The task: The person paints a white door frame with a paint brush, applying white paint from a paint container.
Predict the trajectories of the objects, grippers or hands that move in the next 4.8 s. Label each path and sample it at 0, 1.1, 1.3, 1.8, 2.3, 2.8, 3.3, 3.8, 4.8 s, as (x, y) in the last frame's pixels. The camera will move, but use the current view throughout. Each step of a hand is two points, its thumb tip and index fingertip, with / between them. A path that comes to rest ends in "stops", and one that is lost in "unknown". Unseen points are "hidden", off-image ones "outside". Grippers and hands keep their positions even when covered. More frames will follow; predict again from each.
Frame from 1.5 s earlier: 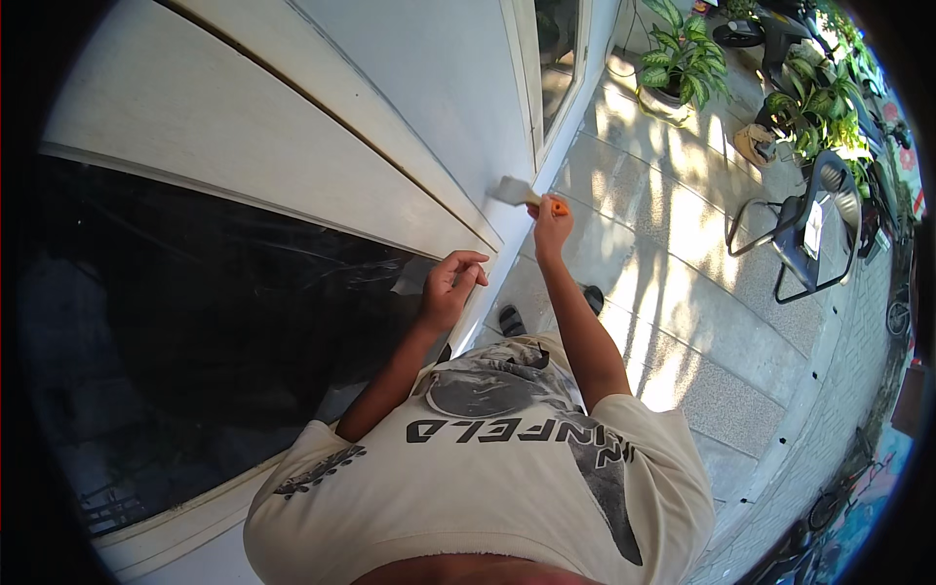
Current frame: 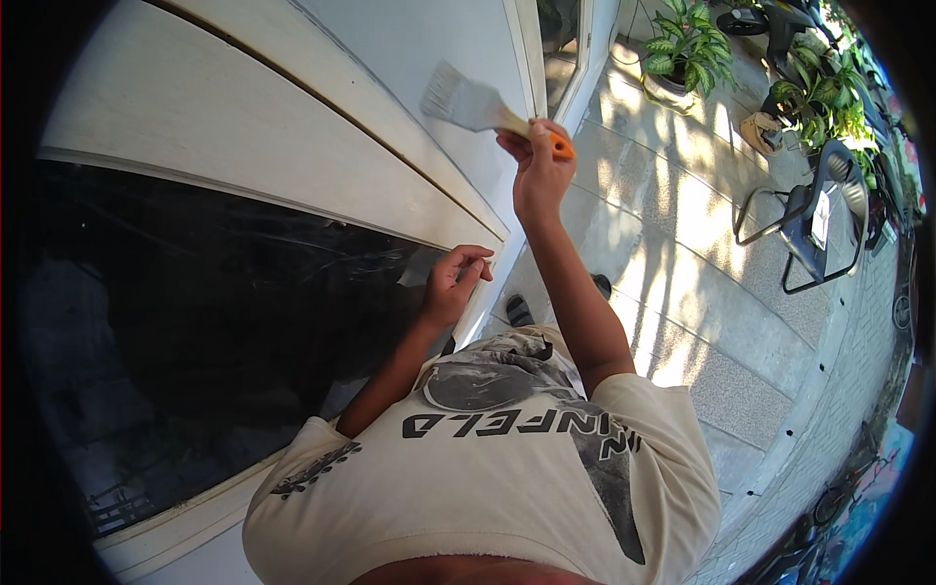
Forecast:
paint brush with orange handle tip: (497, 116) (512, 152) (534, 199) (500, 107) (517, 199) (508, 160) (521, 190) (628, 218) (783, 343)
right hand: (545, 128)/(537, 121) (538, 158)/(533, 154) (547, 198)/(546, 198) (556, 121)/(546, 115) (532, 205)/(531, 202) (531, 167)/(526, 163) (539, 192)/(537, 190) (645, 221)/(641, 219) (785, 362)/(783, 358)

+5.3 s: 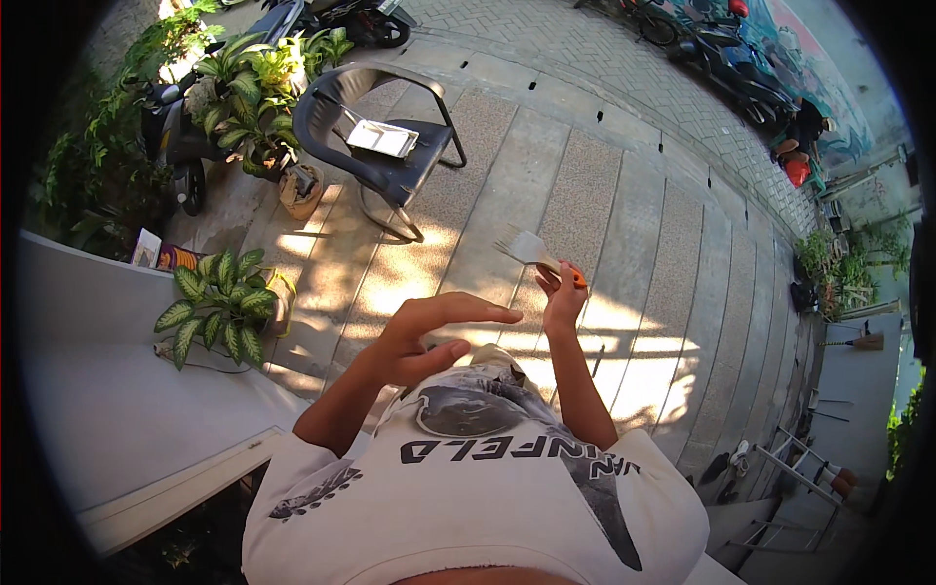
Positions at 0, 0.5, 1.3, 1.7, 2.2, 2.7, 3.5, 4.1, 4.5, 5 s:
paint brush with orange handle tip: (541, 257) (540, 180) (450, 93) (414, 76) (379, 76) (379, 104) (371, 133) (369, 137) (370, 135) (379, 139)
left hand: (468, 347)/(503, 315) (419, 207)/(427, 192) (408, 126)/(410, 118) (365, 108)/(367, 101) (335, 153)/(334, 150) (366, 190)/(343, 207) (370, 195)/(360, 213) stops
right hand: (565, 265)/(562, 261) (567, 181)/(563, 179) (472, 81)/(467, 86) (432, 64)/(428, 68) (386, 63)/(384, 68) (381, 99)/(381, 101) (372, 130)/(373, 131) (370, 135)/(371, 135) (370, 133)/(371, 135) (386, 135)/(382, 135)

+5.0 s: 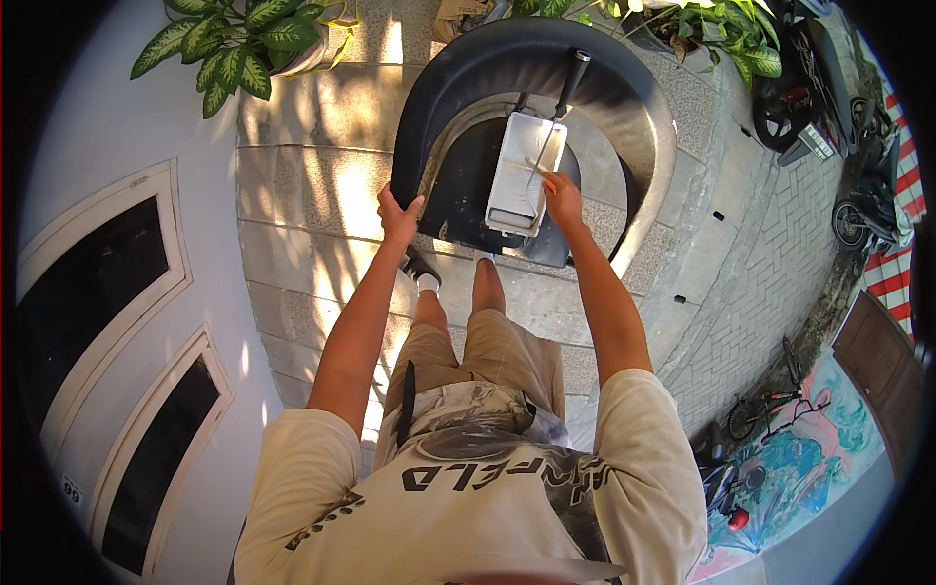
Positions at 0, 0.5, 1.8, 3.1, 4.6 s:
paint brush with orange handle tip: (537, 170) (552, 151) (535, 183) (619, 201) (223, 408)
left hand: (420, 199)/(390, 183) (422, 198)/(393, 182) (422, 198)/(394, 182) (413, 198)/(393, 183) (279, 476)/(270, 473)
right hand: (544, 183)/(546, 174) (555, 158)/(557, 153) (543, 197)/(540, 187) (652, 224)/(639, 211) (219, 402)/(218, 399)

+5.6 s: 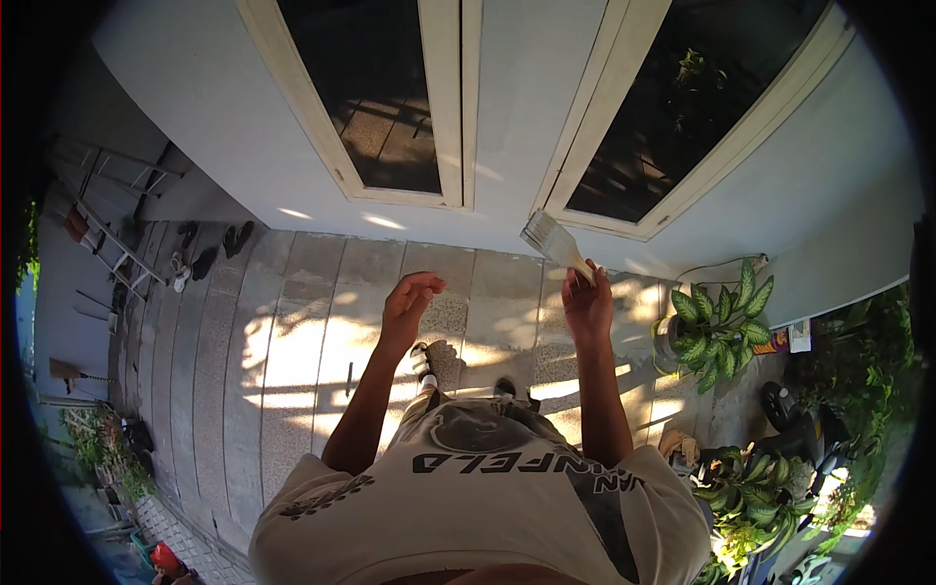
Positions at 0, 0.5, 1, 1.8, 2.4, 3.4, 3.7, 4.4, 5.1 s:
paint brush with orange handle tip: (566, 253) (540, 240) (564, 202) (560, 213) (489, 200) (495, 185) (487, 202) (486, 204) (490, 175)
left hand: (430, 293)/(434, 277) (404, 226)/(413, 215) (447, 182)/(458, 174) (475, 160)/(484, 162) (441, 150)/(445, 153) (442, 148)/(446, 151) unknown
right hand: (603, 271)/(589, 263) (569, 265)/(555, 255) (590, 227)/(579, 219) (566, 231)/(568, 230) (491, 210)/(494, 212) (495, 194)/(499, 196) (489, 207)/(491, 210) (486, 210)/(489, 212) (490, 185)/(494, 187)

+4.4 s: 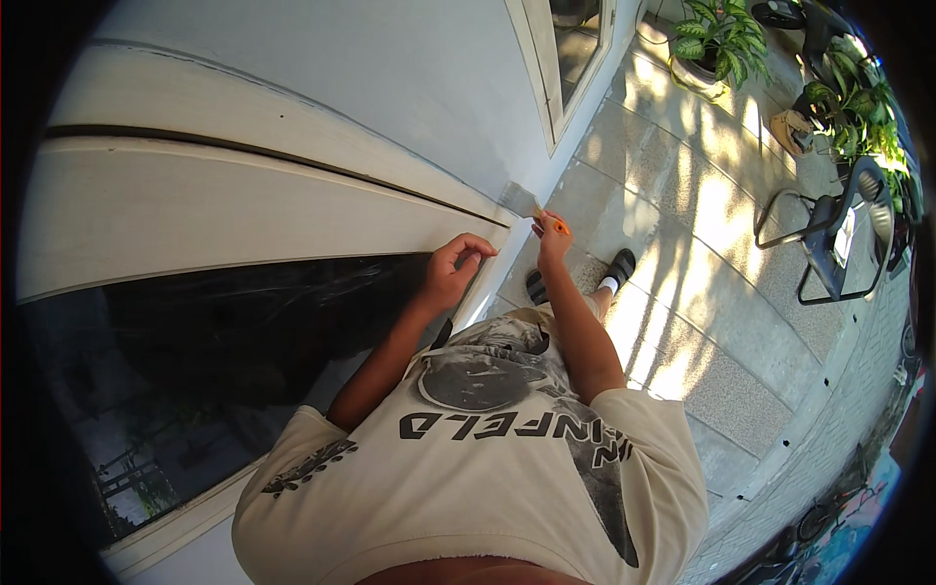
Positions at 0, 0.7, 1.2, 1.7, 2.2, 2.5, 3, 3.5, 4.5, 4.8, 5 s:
paint brush with orange handle tip: (532, 209) (518, 194) (522, 191) (529, 184) (507, 145) (505, 134) (518, 180) (511, 151) (508, 184) (524, 201) (537, 208)
right hand: (541, 213)/(543, 210) (537, 202)/(537, 197) (532, 192)/(533, 190) (544, 188)/(544, 186) (528, 147)/(528, 147) (529, 143)/(530, 140) (527, 177)/(528, 182) (532, 158)/(533, 155) (524, 189)/(524, 188) (533, 204)/(533, 204) (539, 208)/(540, 208)

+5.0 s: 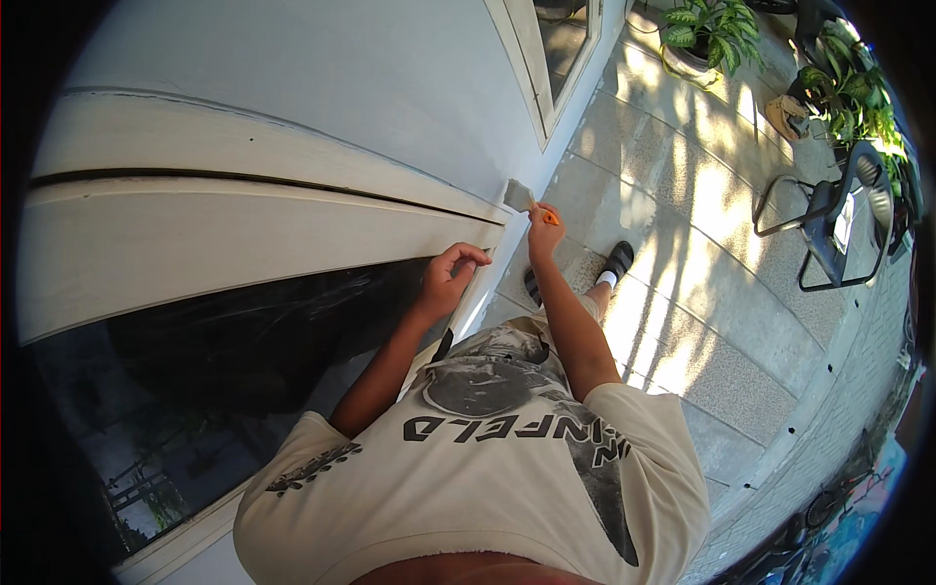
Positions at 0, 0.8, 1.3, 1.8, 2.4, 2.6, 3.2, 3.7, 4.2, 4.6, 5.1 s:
paint brush with orange handle tip: (531, 205) (528, 208) (522, 193) (525, 208) (526, 202) (525, 202) (512, 166) (516, 184) (512, 169) (529, 193) (510, 149)
right hand: (533, 205)/(534, 205) (535, 209)/(536, 207) (539, 202)/(539, 198) (532, 209)/(533, 208) (534, 204)/(536, 202) (532, 200)/(533, 200) (532, 172)/(531, 168) (524, 186)/(525, 186) (528, 177)/(528, 171) (533, 191)/(534, 191) (541, 160)/(539, 154)

